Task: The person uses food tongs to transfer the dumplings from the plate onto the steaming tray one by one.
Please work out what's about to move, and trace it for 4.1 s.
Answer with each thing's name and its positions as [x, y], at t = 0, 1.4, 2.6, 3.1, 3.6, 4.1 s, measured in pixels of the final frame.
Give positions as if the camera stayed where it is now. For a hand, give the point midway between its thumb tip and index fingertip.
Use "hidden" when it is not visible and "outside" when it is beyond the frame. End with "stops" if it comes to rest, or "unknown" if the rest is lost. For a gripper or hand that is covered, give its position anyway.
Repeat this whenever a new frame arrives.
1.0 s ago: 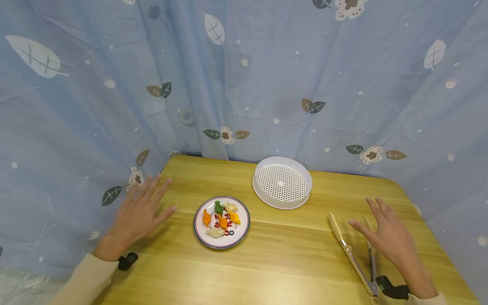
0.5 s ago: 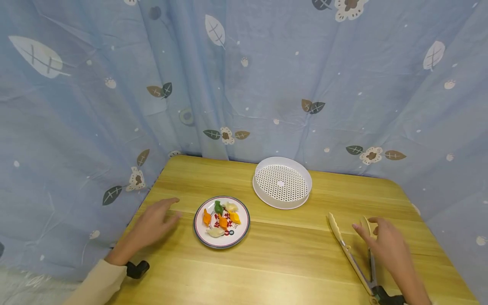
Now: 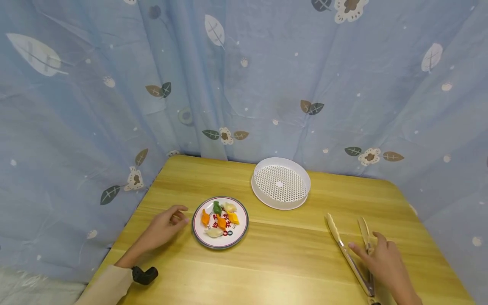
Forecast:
metal tongs with cream tips: [354, 254] [353, 242] [331, 223] [319, 221] [303, 219] [284, 222]
left hand: [185, 214] [196, 224] stops
right hand: [362, 238] [355, 241] [332, 237] [319, 233] [303, 230] [287, 234]

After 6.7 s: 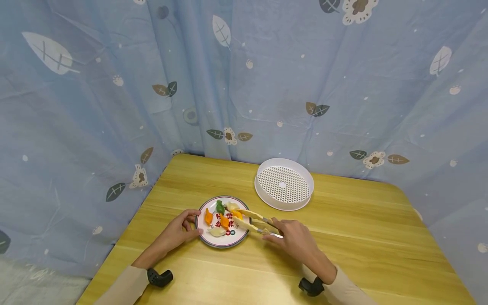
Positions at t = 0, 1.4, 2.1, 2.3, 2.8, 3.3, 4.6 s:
metal tongs with cream tips: [264, 226] [287, 205] [301, 192] [304, 189] [302, 181] [301, 181] [292, 186]
yellow dumpling: [237, 215] [262, 187] [279, 174] [282, 172] [286, 169] [286, 170] [287, 173]
right hand: [266, 233] [287, 211] [300, 196] [302, 192] [301, 184] [302, 187] [291, 189]

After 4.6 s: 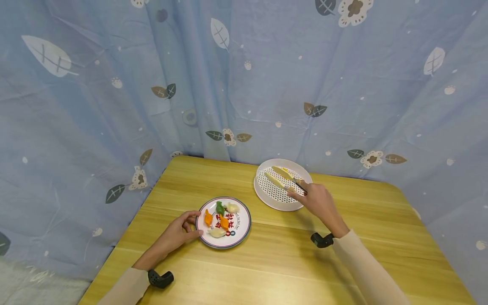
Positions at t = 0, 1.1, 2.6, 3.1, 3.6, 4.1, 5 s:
metal tongs with cream tips: [291, 186] [268, 206] [254, 217] [254, 218] [255, 215] [263, 211] [284, 198]
white dumpling: [232, 208] [232, 208] [232, 208] [232, 208] [233, 204] [239, 199] [261, 181]
right hand: [290, 189] [272, 216] [258, 227] [256, 225] [259, 225] [264, 220] [282, 199]

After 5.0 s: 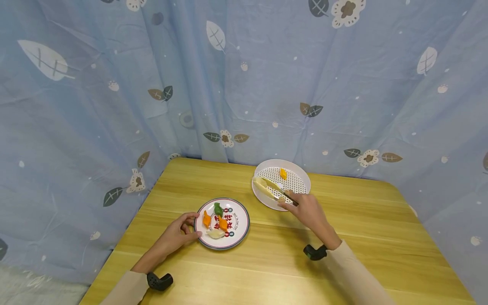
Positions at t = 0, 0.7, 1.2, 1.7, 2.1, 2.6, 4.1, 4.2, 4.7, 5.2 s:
metal tongs with cream tips: [281, 197] [289, 187] [287, 182] [286, 180] [284, 181] [286, 182] [264, 214] [263, 216] [256, 226] [254, 231]
white dumpling: [258, 181] [270, 172] [271, 171] [271, 171] [267, 172] stops
right hand: [280, 198] [287, 188] [287, 185] [285, 185] [284, 185] [286, 185] [268, 225] [266, 226] [256, 232] [253, 235]

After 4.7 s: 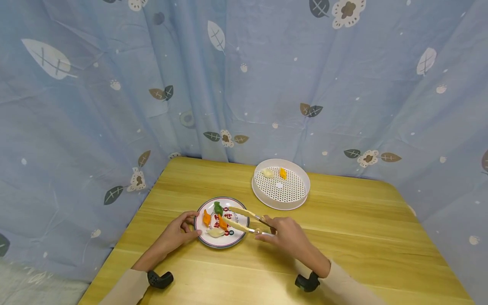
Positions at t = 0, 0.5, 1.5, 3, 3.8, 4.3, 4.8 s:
metal tongs with cream tips: [256, 225] [254, 230] [250, 231] [265, 218] [283, 200] [287, 191] [283, 188]
orange dumpling: [223, 224] [223, 224] [223, 221] [239, 202] [259, 181] [265, 174] [264, 176]
right hand: [256, 231] [253, 234] [249, 236] [266, 226] [282, 203] [286, 194] [282, 193]

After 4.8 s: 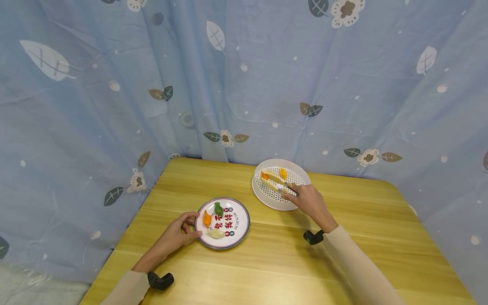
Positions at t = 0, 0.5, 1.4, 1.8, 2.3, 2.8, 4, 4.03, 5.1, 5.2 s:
metal tongs with cream tips: [283, 188] [282, 188] [281, 187] [279, 193] [271, 203] [263, 215] [249, 239] [249, 239] [248, 236] [248, 235]
right hand: [282, 193] [281, 193] [280, 191] [277, 196] [270, 211] [264, 224] [247, 243] stops

